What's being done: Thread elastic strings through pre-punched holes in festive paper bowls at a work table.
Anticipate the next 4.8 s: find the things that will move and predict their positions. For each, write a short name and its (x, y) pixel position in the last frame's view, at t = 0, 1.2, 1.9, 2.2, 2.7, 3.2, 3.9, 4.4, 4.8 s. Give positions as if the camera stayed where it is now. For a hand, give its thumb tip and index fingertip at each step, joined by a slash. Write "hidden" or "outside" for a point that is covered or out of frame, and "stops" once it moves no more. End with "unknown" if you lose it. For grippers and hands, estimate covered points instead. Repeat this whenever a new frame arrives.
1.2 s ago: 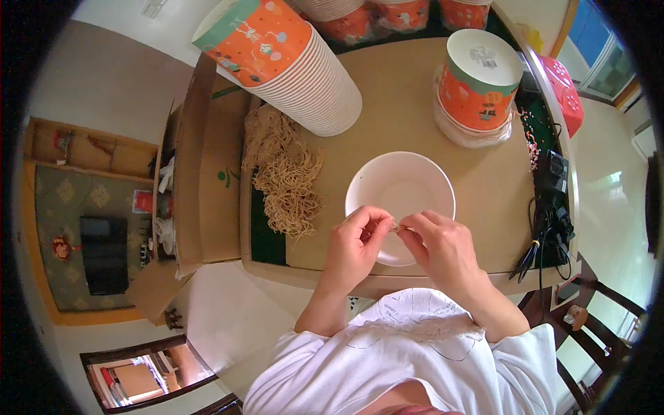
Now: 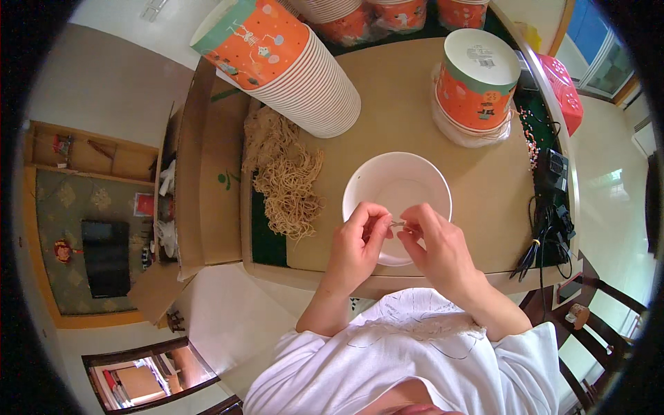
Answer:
left hand: (388, 218)/(386, 218) (390, 222)/(391, 212) (389, 219)/(388, 218) (389, 219)/(388, 218) (385, 219)/(384, 217) (382, 221)/(375, 204) (384, 219)/(386, 214) (388, 219)/(387, 219) (384, 212)/(379, 214)

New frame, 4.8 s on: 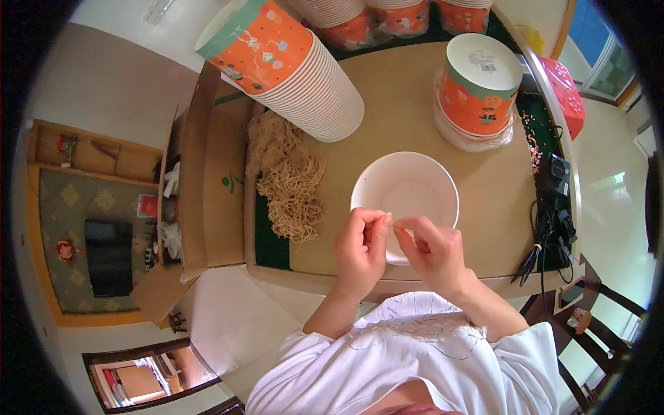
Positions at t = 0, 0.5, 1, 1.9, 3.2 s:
thin beige elastic string: (393, 224) (407, 235) (416, 232) hidden (389, 226)
left hand: (387, 217)/(382, 219) (393, 229)/(381, 198) (399, 224)/(385, 195) (375, 233)/(358, 207) (392, 245)/(383, 229)
right hand: (400, 238)/(400, 228) (412, 238)/(413, 231) (428, 240)/(426, 231) (409, 256)/(411, 251) (400, 228)/(399, 226)

